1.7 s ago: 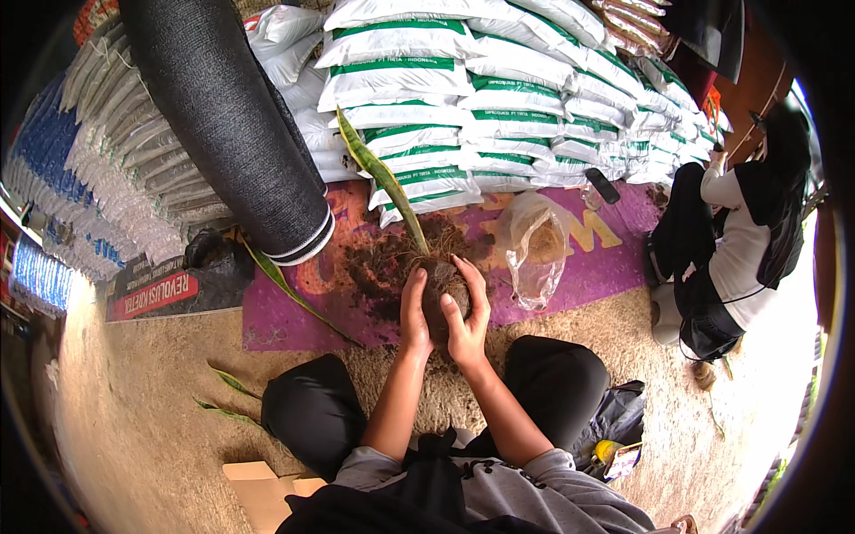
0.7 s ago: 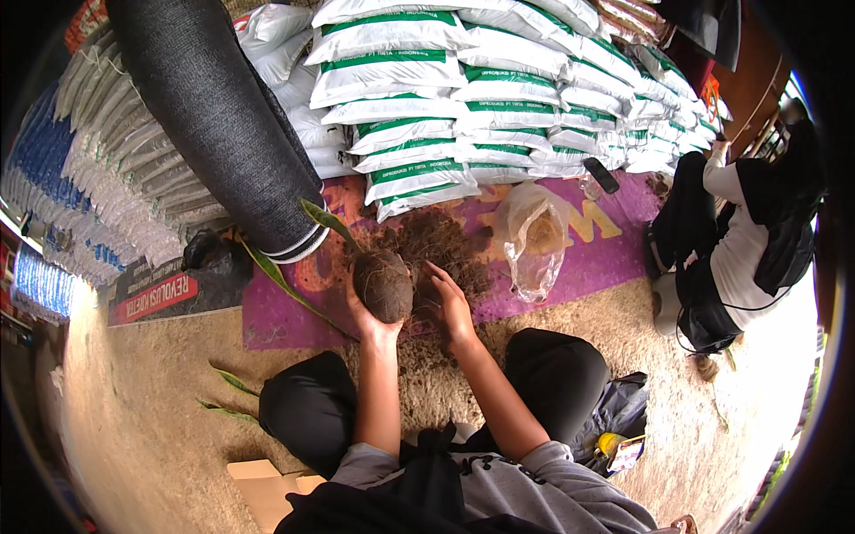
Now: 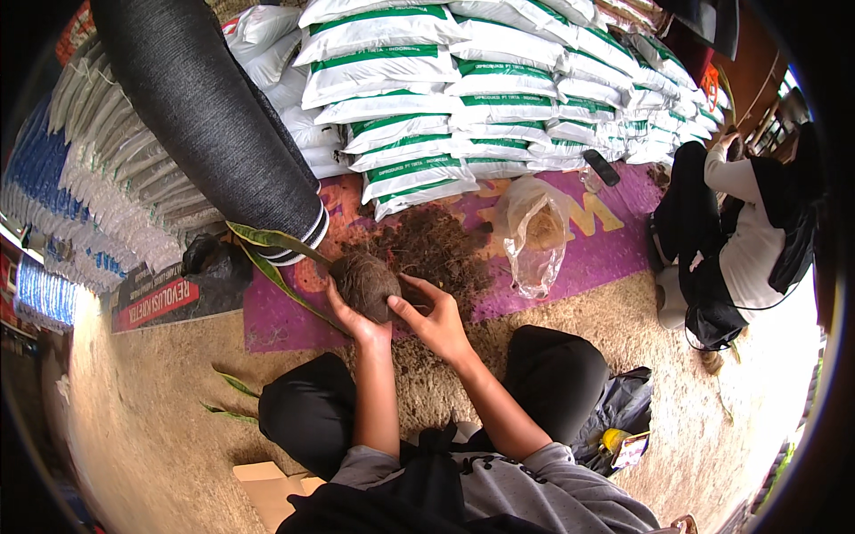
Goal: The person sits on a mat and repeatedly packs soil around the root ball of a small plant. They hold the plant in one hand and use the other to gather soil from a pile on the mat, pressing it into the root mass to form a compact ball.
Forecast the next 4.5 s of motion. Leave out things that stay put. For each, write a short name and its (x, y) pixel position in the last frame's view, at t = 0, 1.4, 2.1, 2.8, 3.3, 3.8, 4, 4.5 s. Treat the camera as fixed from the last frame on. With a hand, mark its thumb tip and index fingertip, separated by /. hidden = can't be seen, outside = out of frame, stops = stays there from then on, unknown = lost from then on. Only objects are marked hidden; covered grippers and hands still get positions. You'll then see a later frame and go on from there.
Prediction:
snake plant with soil root ball: (366, 286) (385, 290) (413, 290) (399, 291) (361, 299) stops
left hand: (326, 280)/(345, 257) (344, 270)/(376, 246) (376, 270)/(405, 251) (370, 274)/(395, 266) (331, 284)/(347, 278) (334, 289)/(351, 283) stops
right hand: (393, 301)/(402, 279) (422, 292)/(429, 259) (428, 285)/(432, 248) (394, 299)/(409, 258) (443, 290)/(449, 295) (435, 307)/(424, 289) (443, 267)/(442, 249) (454, 317)/(433, 304)

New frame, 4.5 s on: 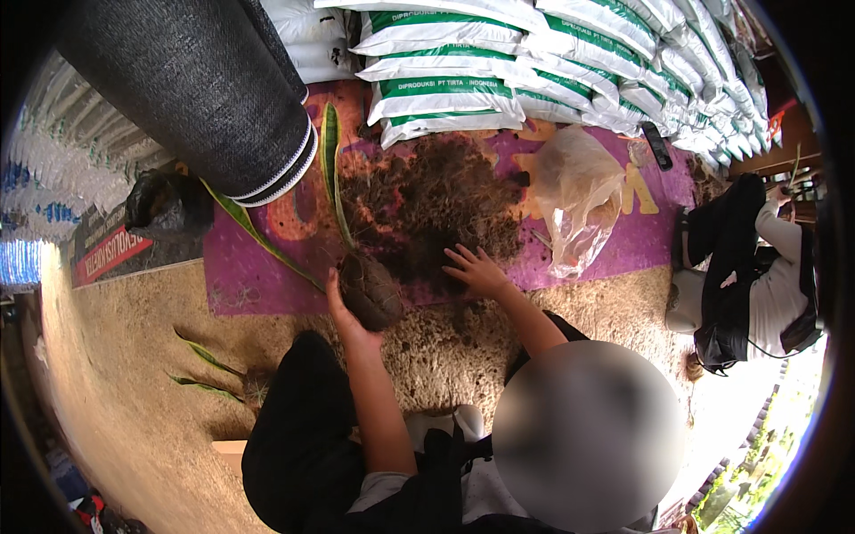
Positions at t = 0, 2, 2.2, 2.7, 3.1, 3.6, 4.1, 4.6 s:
snake plant with soil root ball: (369, 290) (371, 288) (373, 290) (373, 289) (391, 286) (387, 287) (393, 286) (428, 277)
clump of dark soil: hidden hidden hidden hidden hidden hidden (470, 190) (530, 150)
left hand: (329, 271)/(351, 257) (335, 269)/(355, 255) (335, 270)/(357, 257) (336, 270)/(359, 257) (356, 266)/(378, 257) (351, 268)/(372, 257) (354, 264)/(378, 254) (377, 256)/(406, 234)
right hand: (469, 284)/(447, 264) (420, 200)/(409, 183) (426, 197)/(419, 184) (465, 212)/(464, 201) (420, 202)/(415, 187) (436, 236)/(426, 216) (461, 203)/(460, 187) (503, 175)/(497, 146)

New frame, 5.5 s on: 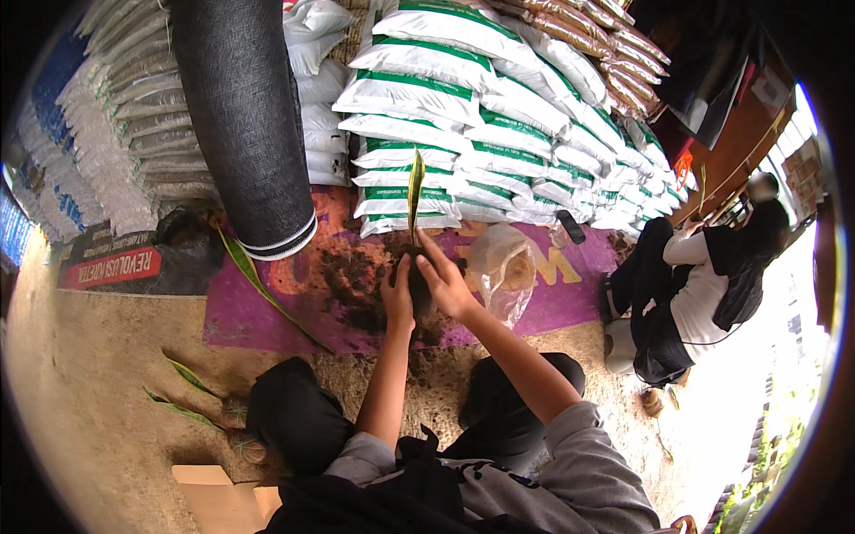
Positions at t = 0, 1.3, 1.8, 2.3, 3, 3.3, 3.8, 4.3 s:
snake plant with soil root ball: (417, 283) (413, 298) (413, 302) (422, 299) (424, 295) (428, 290) (422, 297) (418, 299)
left hand: (402, 258)/(401, 257) (412, 281)/(404, 275) (399, 283)/(395, 280) (408, 279)/(408, 276) (385, 275)/(407, 268) (385, 274)/(405, 264) (400, 273)/(414, 269) (392, 273)/(411, 265)
right hand: (419, 260)/(421, 231) (428, 289)/(424, 269) (417, 292)/(421, 271) (434, 289)/(445, 256) (436, 286)/(451, 254) (423, 291)/(444, 259) (414, 301)/(443, 256) (413, 303)/(422, 264)

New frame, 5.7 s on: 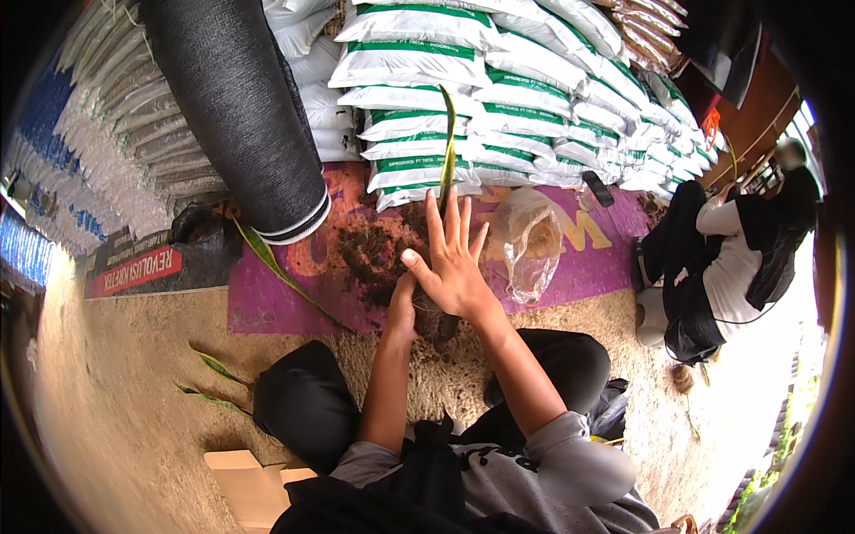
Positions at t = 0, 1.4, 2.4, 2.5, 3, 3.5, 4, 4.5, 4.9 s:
snake plant with soil root ball: (433, 304) (416, 277) (422, 257) (420, 259) (409, 267) (416, 279) (415, 276) (417, 281) (413, 274)
left hand: (411, 258)/(434, 253) (385, 255)/(412, 243) (375, 249)/(394, 233) (372, 249)/(395, 233) (368, 252)/(402, 234) (378, 256)/(415, 245) (381, 250)/(414, 240) (385, 251)/(415, 245) (380, 251)/(411, 239)
right hand: (405, 251)/(439, 195) (438, 265)/(433, 232) (417, 265)/(435, 222) (413, 269)/(432, 224) (400, 286)/(424, 230) (405, 299)/(414, 253) (400, 303)/(421, 233) (404, 306)/(414, 240) (420, 279)/(422, 228)

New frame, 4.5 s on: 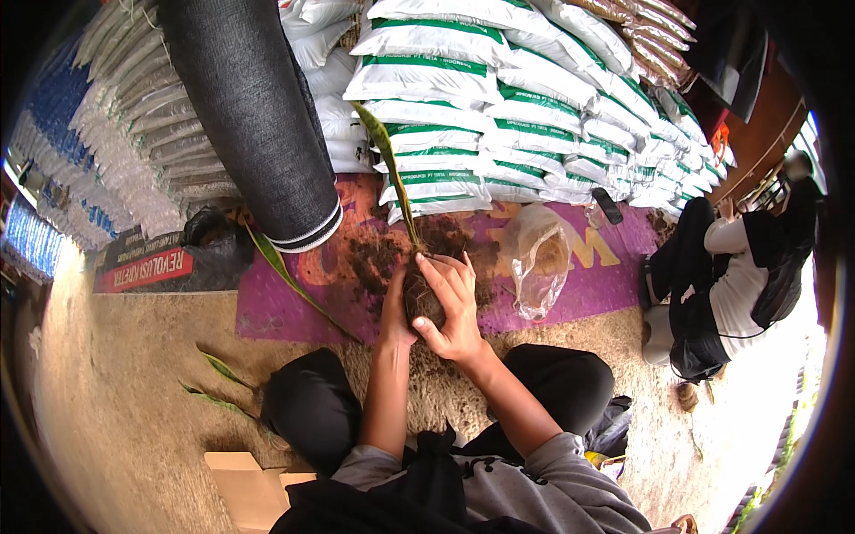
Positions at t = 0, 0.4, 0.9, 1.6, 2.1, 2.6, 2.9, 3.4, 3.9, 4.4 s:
snake plant with soil root ball: (425, 294) (422, 287) (435, 278) (430, 289) (425, 288) (428, 289) (416, 286) (405, 282) (418, 287) (421, 277)
left hand: (395, 263)/(425, 259) (390, 263)/(421, 253) (394, 257)/(422, 249) (401, 262)/(424, 254) (396, 263)/(418, 254) (396, 261)/(424, 255) (381, 264)/(412, 248) (367, 260)/(399, 249) (391, 263)/(409, 258) (383, 263)/(410, 253)
right hand: (412, 318)/(423, 254) (428, 292)/(432, 243) (422, 288)/(441, 243) (415, 295)/(430, 253) (410, 297)/(423, 250) (444, 272)/(440, 236) (469, 257)/(448, 234) (456, 265)/(427, 265) (411, 283)/(418, 253) (412, 284)/(425, 242)

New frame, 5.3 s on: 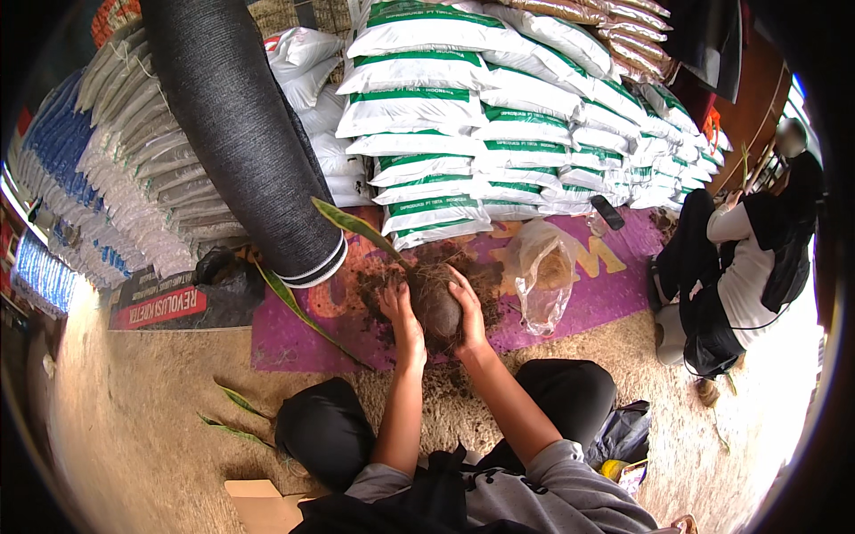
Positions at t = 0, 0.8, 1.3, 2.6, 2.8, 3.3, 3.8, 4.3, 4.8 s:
snake plant with soil root ball: (436, 302) (391, 311) (372, 325) (451, 328) (450, 332) (445, 348) (433, 360) (445, 359) (449, 364)
left hand: (396, 287)/(394, 280) (360, 293)/(380, 287) (343, 312)/(360, 306) (420, 305)/(444, 293) (416, 311)/(440, 300) (408, 331)/(426, 316) (397, 347)/(419, 329) (426, 350)/(427, 332) (421, 351)/(439, 332)
right hand: (449, 287)/(443, 267) (441, 311)/(444, 301) (425, 375)/(412, 361) (456, 328)/(448, 302) (467, 327)/(471, 296) (462, 355)/(474, 338) (446, 370)/(467, 329) (442, 376)/(459, 328) (437, 379)/(449, 338)

